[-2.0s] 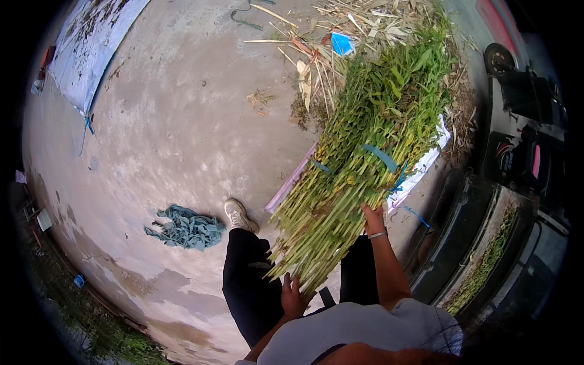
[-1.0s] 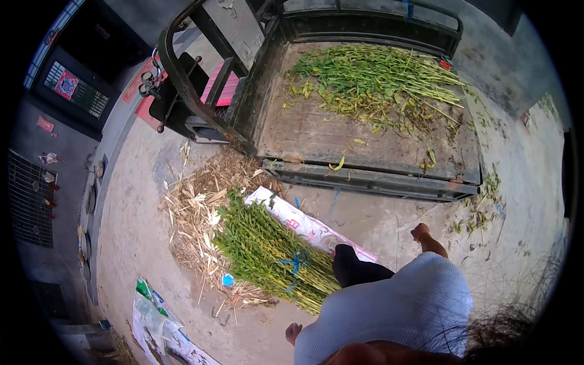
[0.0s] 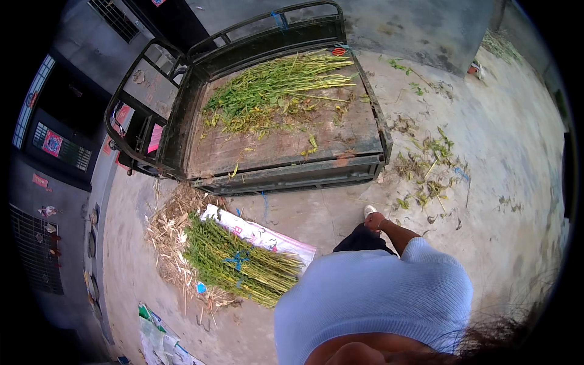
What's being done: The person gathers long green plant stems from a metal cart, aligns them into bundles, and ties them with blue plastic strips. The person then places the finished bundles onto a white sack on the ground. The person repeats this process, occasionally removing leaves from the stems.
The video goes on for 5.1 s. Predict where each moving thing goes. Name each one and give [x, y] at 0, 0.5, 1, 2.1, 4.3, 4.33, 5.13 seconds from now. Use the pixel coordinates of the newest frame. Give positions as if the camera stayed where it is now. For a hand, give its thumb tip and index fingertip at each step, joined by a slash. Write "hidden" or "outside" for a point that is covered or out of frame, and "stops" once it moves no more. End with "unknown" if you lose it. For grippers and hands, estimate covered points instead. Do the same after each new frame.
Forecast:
blue plastic strip: [343, 47] [343, 47] [343, 47] [343, 47] [308, 163] [306, 163] [292, 145]
left hand: [298, 282]/[297, 283] [326, 224]/[325, 225] [353, 165]/[351, 165] [375, 144]/[372, 147] [306, 177]/[312, 180] [303, 177]/[308, 180] [287, 176]/[283, 177]
right hand: [367, 227]/[368, 229] [423, 193]/[424, 197] [405, 145]/[406, 144] [379, 73]/[381, 72] [303, 118]/[299, 118] [301, 117]/[298, 118] [302, 108]/[305, 102]

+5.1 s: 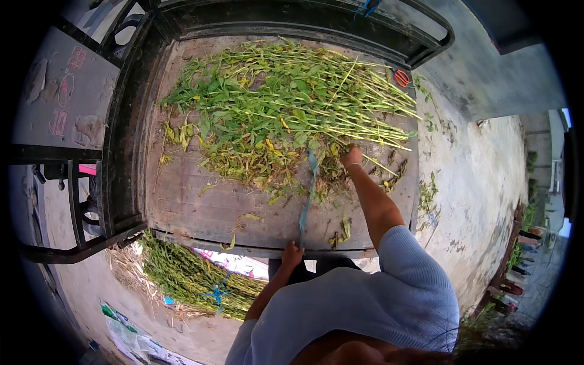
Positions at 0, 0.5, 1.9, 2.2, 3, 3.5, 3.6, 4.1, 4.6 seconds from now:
thin leafy stem: [351, 151] [361, 149] [308, 202] stops
bunch of green stems: [301, 119] [301, 119] [301, 119] [301, 119] [344, 116] [359, 191] [335, 202] [272, 245] [266, 232]
left hand: [304, 250]/[295, 243] [295, 257]/[285, 253] [282, 248]/[278, 248] [275, 252]/[272, 252] [305, 222]/[305, 220] [369, 228]/[384, 179] [344, 241]/[354, 189] [274, 258]/[296, 234] [259, 224]/[266, 217]
right hand: [343, 155]/[348, 146] [372, 154]/[372, 151] [360, 155]/[359, 147] [368, 132]/[366, 115] [402, 136]/[402, 121] [419, 231]/[426, 212] [406, 238]/[412, 221] [340, 264]/[339, 254] [337, 245]/[332, 230]

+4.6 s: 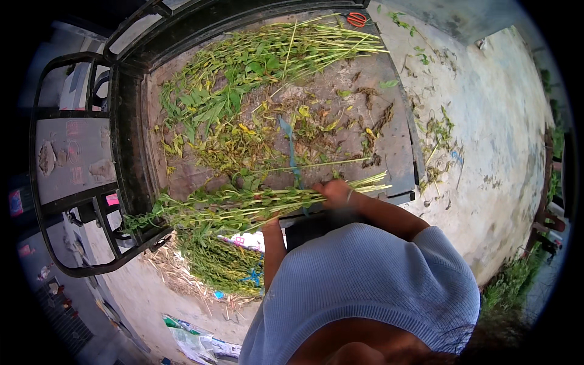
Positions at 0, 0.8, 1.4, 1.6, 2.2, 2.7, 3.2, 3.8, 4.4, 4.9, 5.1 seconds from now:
bunch of green stems: [260, 204] [270, 179] [276, 177] stops
short bare stem: [290, 49] [290, 49] [290, 49] [296, 47] [329, 63] [397, 176] [381, 247] [416, 218] [435, 189] [422, 157] [420, 140]
left hand: [251, 199]/[255, 191] [274, 198]/[277, 196] [274, 215]/[276, 213] [276, 217]/[278, 216] [279, 218]/[282, 219] [369, 209]/[367, 200] [390, 250]/[393, 241] [425, 219]/[429, 211] [438, 184]/[440, 178] [423, 158]/[424, 151] [420, 140]/[420, 135]
right hand: [326, 203]/[317, 188] [336, 174]/[336, 159] [306, 69]/[289, 63] [306, 76]/[295, 65] [323, 64]/[325, 64] [388, 159]/[390, 169] [412, 227]/[410, 222] [451, 192]/[451, 186] [433, 105]/[432, 103] [379, 75]/[371, 69] [373, 82]/[368, 79]

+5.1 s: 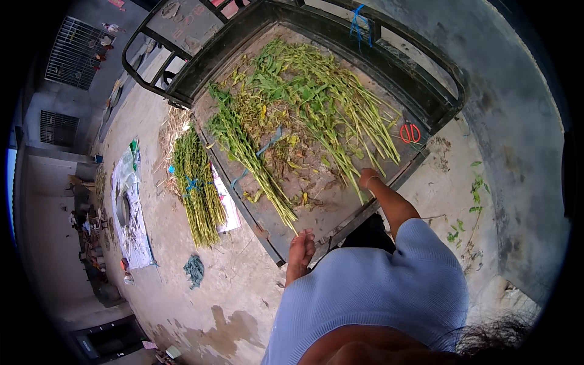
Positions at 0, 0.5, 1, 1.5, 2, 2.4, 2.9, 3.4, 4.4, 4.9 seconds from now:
short bare stem: [288, 222] [312, 182] [319, 174] hidden hidden hidden hidden hidden hidden hidden
bunch of leafy green stems: hidden hidden hidden [324, 132] [275, 111] [297, 136] [303, 136] [293, 123] [299, 133] [273, 133]
left hand: [303, 231]/[310, 230] [326, 202]/[332, 205] [327, 197]/[333, 199] [331, 192]/[334, 198] [307, 191]/[311, 190] [327, 191]/[331, 190] [324, 187]/[330, 189] [314, 177]/[319, 184] [330, 195]/[329, 200] [306, 204]/[303, 209]
right hand: [360, 179]/[363, 175] [344, 201]/[350, 206] [341, 203]/[347, 196] [335, 180]/[337, 174] [342, 173]/[344, 172] [331, 184]/[335, 180] [337, 195]/[339, 191] [385, 199]/[387, 192] [329, 197]/[330, 197] [343, 183]/[346, 183]

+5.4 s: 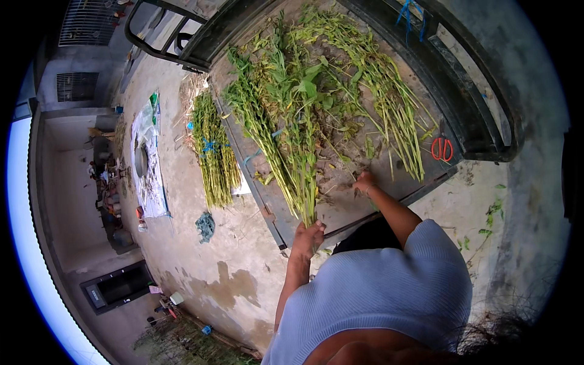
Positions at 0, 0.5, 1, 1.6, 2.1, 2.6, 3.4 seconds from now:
bunch of leafy green stems: [298, 132] [308, 131] [294, 126] [296, 138] [297, 148] [293, 151] [294, 132]
thin green stem: hidden hidden hidden [348, 145] [365, 219] [332, 204] hidden
left hand: [320, 223]/[318, 223] [334, 215]/[335, 213] [305, 216]/[309, 219] [317, 226]/[316, 230] [318, 211]/[323, 220] [325, 233]/[323, 226] [305, 231]/[308, 231]
right hand: [355, 183]/[358, 182] [336, 231]/[343, 230] [335, 138]/[338, 137] [366, 171]/[368, 171] [395, 198]/[393, 198] [336, 176]/[336, 177] [388, 153]/[390, 140]

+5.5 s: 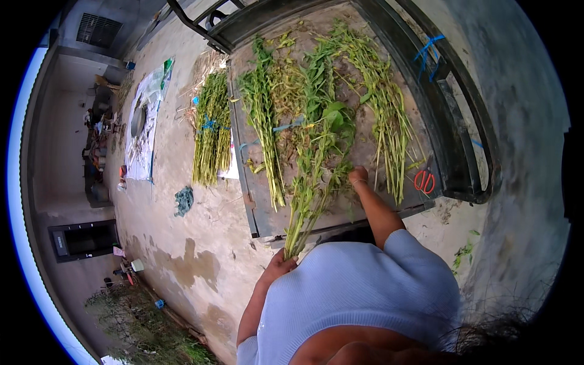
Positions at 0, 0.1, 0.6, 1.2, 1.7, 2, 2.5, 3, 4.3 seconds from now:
bunch of leafy green stems: [316, 155] [309, 163] [311, 164] [310, 181] [292, 196] [285, 187] [291, 191] [241, 175] [267, 118]
left hand: [297, 258]/[296, 253] [285, 266]/[283, 261] [278, 288]/[273, 287] [282, 283]/[272, 280] [272, 301]/[267, 300] [265, 300]/[262, 299] [268, 313]/[265, 311] [239, 303]/[238, 298] [289, 186]/[281, 186]
right hand: [353, 171]/[353, 173] [375, 143]/[375, 147] [322, 152]/[328, 123] [330, 142]/[332, 138] [368, 88]/[372, 93] [346, 126]/[352, 108] [341, 125]/[357, 130] [387, 135]/[393, 145] [396, 272]/[404, 268]

